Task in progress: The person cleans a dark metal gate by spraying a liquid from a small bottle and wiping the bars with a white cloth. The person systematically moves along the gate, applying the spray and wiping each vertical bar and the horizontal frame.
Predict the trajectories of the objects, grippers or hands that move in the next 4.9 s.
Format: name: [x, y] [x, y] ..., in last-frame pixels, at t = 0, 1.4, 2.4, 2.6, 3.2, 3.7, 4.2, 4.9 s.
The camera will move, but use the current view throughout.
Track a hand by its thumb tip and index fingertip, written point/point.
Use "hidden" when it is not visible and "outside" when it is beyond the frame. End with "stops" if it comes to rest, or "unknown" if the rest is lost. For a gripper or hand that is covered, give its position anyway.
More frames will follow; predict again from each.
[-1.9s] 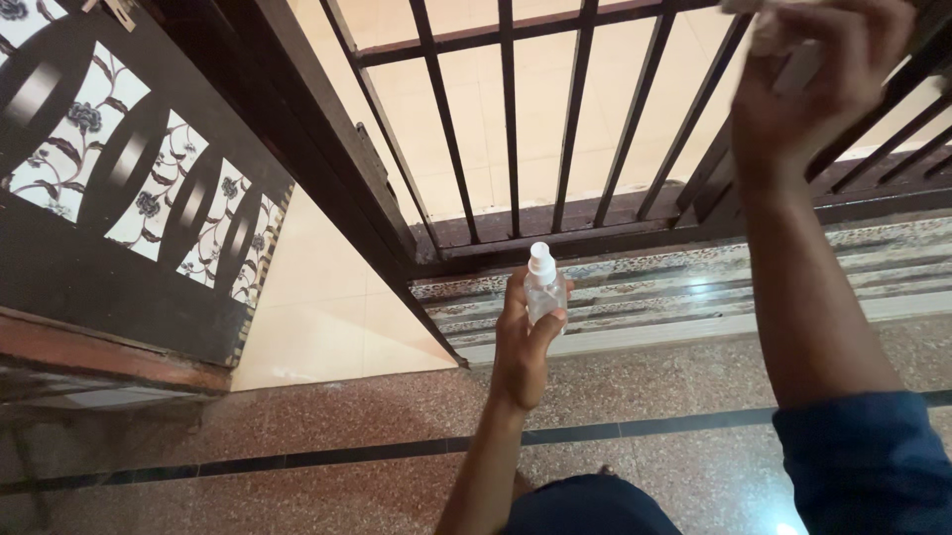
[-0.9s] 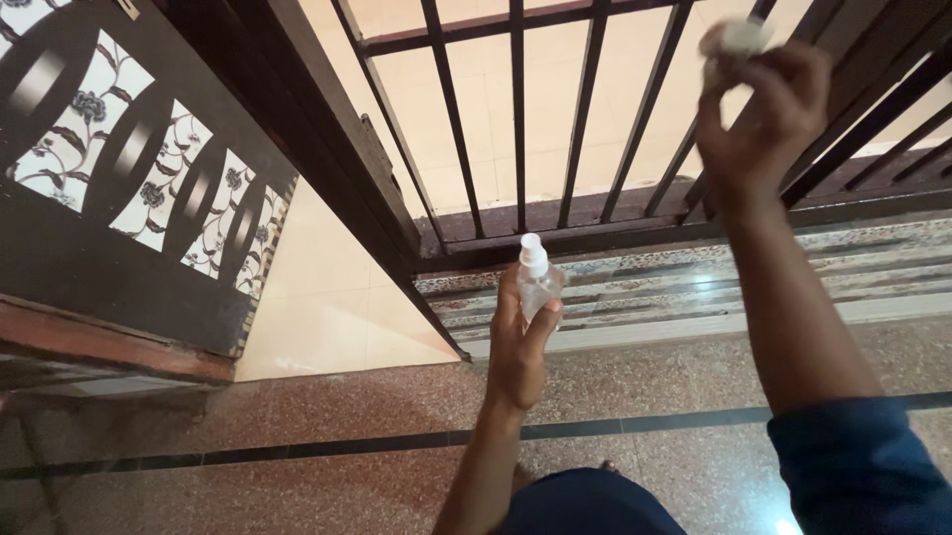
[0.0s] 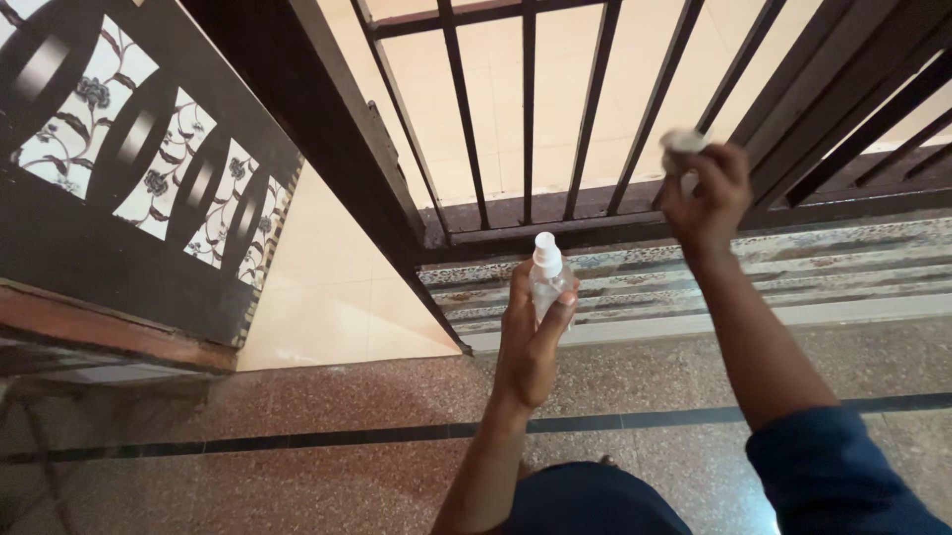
small clear spray bottle: [550, 278] [561, 279] [564, 276] [566, 281] [568, 279] [568, 281] [571, 284] [556, 279]
crumpled white cloth: [681, 147] [762, 4] [762, 11] [720, 86] [755, 21] [681, 154] [720, 97] [754, 29]
left hand: [570, 295]/[565, 266] [586, 294]/[579, 263] [584, 291]/[581, 266] [586, 296]/[581, 270] [588, 296]/[585, 271] [589, 298]/[584, 273] [592, 299]/[588, 278] [571, 295]/[576, 276]
right hand: [670, 160]/[677, 154] [747, 38]/[747, 30] [757, 51]/[760, 42] [712, 113]/[712, 104] [748, 57]/[749, 47] [676, 165]/[682, 159] [713, 119]/[718, 111] [750, 66]/[747, 51]

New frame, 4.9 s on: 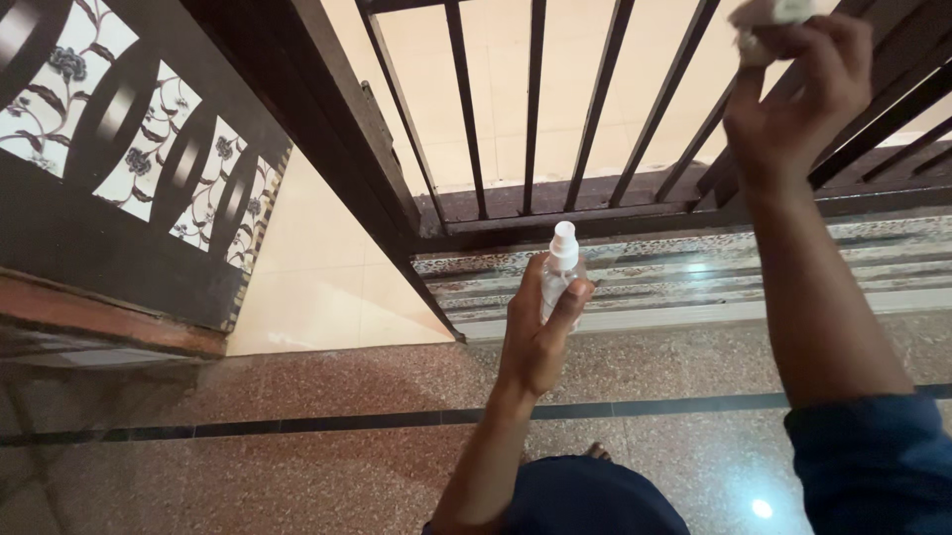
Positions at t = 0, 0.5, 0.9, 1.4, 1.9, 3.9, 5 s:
small clear spray bottle: [561, 270] [562, 273] [596, 238] [650, 180] [690, 165] [641, 261] [621, 282]
crumpled white cloth: [769, 19] [727, 98] [720, 114] [775, 41] [718, 143] [792, 28] [716, 142]
left hand: [576, 286]/[581, 268] [536, 262]/[574, 260] [581, 215]/[607, 226] [649, 140]/[661, 187] [695, 109]/[703, 159] [630, 230]/[644, 246] [613, 261]/[635, 268]
right hand: [764, 58]/[761, 41] [722, 118]/[729, 113] [714, 135]/[719, 131] [772, 80]/[780, 76] [715, 160]/[726, 157] [784, 11]/[804, 20] [731, 145]/[728, 146]

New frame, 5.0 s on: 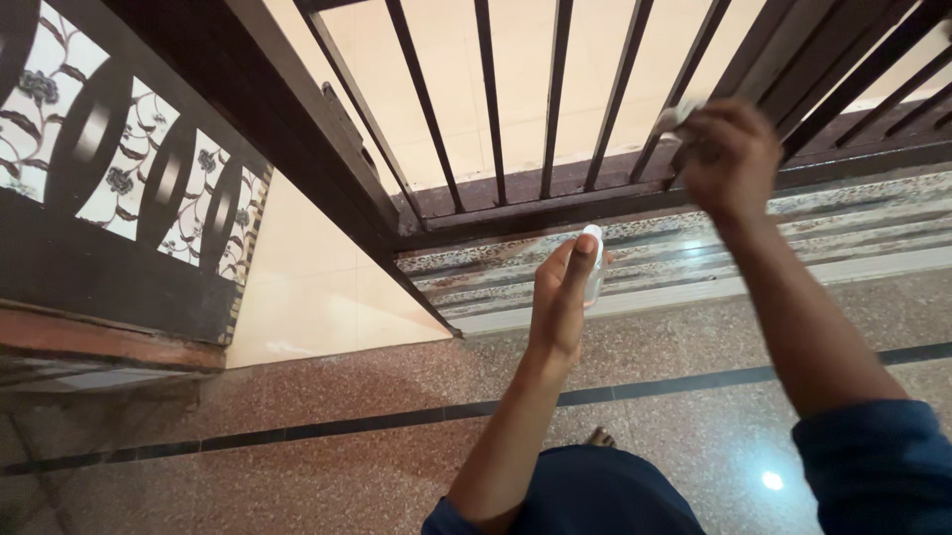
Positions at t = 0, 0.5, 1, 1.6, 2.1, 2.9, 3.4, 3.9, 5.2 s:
small clear spray bottle: [593, 267] [582, 270] [582, 272] [590, 273] [586, 274] [585, 275] [589, 276] [591, 279] [562, 290]
crumpled white cloth: [678, 119] [685, 115] [709, 70] outside [679, 138] [699, 113] [695, 16] [670, 82] [690, 63]
left hand: [582, 247]/[608, 252] [567, 251]/[598, 265] [568, 254]/[599, 269] [576, 252]/[606, 268] [571, 251]/[603, 269] [569, 253]/[601, 267] [570, 254]/[603, 271] [574, 257]/[606, 274] [541, 272]/[580, 282]

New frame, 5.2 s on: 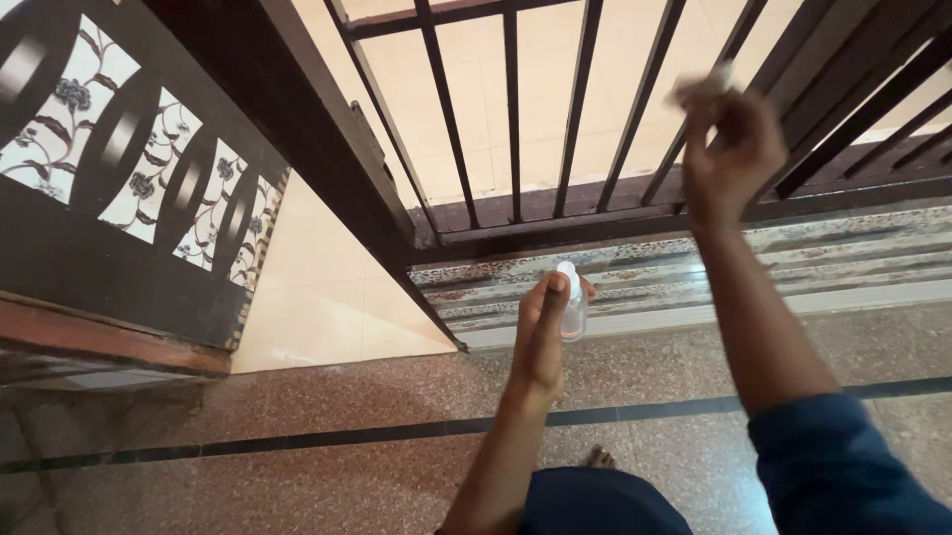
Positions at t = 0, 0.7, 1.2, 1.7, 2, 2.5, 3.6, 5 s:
crumpled white cloth: [704, 88] [741, 30] [688, 117] [674, 139] [697, 104] [654, 165] [645, 8] [621, 132]
right hand: [700, 94]/[711, 85] [737, 44]/[764, 32] [691, 111]/[710, 99] [676, 132]/[682, 120] [702, 93]/[700, 90] [654, 160]/[670, 151] [665, 33]/[667, 9] [624, 137]/[623, 127]

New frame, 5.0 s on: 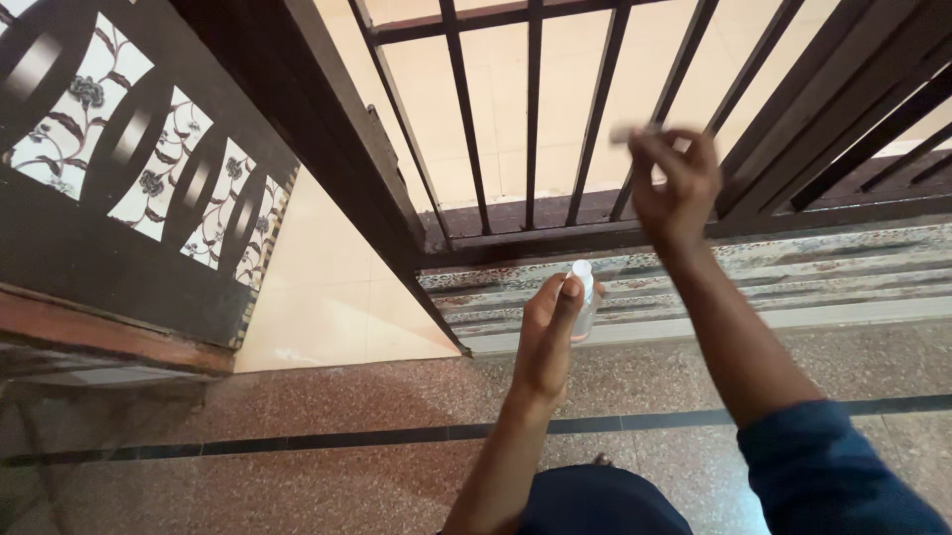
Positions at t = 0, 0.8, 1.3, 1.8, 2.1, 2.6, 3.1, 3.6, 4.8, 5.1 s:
crumpled white cloth: [632, 135] [633, 118] [622, 121] [633, 94] [633, 86] [632, 98] [610, 151] [642, 69] [600, 190] [639, 78]
right hand: [635, 140]/[635, 130] [634, 126]/[634, 111] [624, 131]/[625, 118] [633, 113]/[642, 100] [635, 101]/[643, 92] [631, 112]/[639, 104] [611, 162]/[616, 162] [640, 85]/[653, 79] [605, 195]/[608, 189] [638, 98]/[647, 88]

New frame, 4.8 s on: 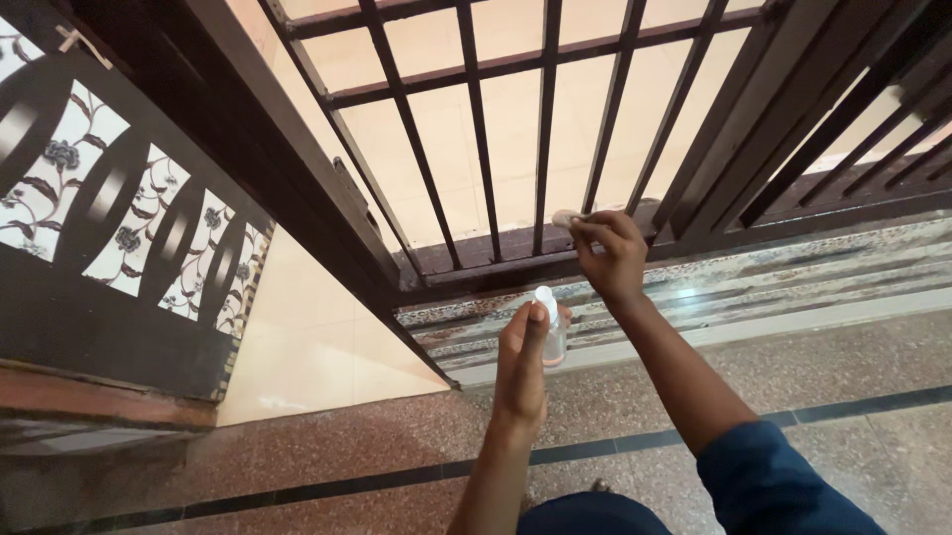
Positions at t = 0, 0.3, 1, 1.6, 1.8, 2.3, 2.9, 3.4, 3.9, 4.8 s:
crumpled white cloth: [568, 220] [592, 119] [590, 104] [571, 211] [596, 69] [569, 223] [580, 188] [597, 93] [572, 219] [569, 220]
left hand: [534, 314]/[568, 318] [540, 320]/[571, 323] [544, 317]/[573, 318] [542, 316]/[572, 312] [549, 321]/[576, 314] [544, 318]/[570, 304] [541, 317]/[565, 301] [536, 314]/[561, 303] [535, 311]/[555, 299] [543, 315]/[563, 307]
right hand: [573, 224]/[576, 219] [593, 136]/[600, 128] [593, 122]/[600, 113] [578, 214]/[577, 207] [607, 99]/[610, 90] [577, 223]/[579, 216] [582, 197]/[587, 192] [598, 109]/[607, 99] [577, 225]/[580, 218] [575, 227]/[576, 220]

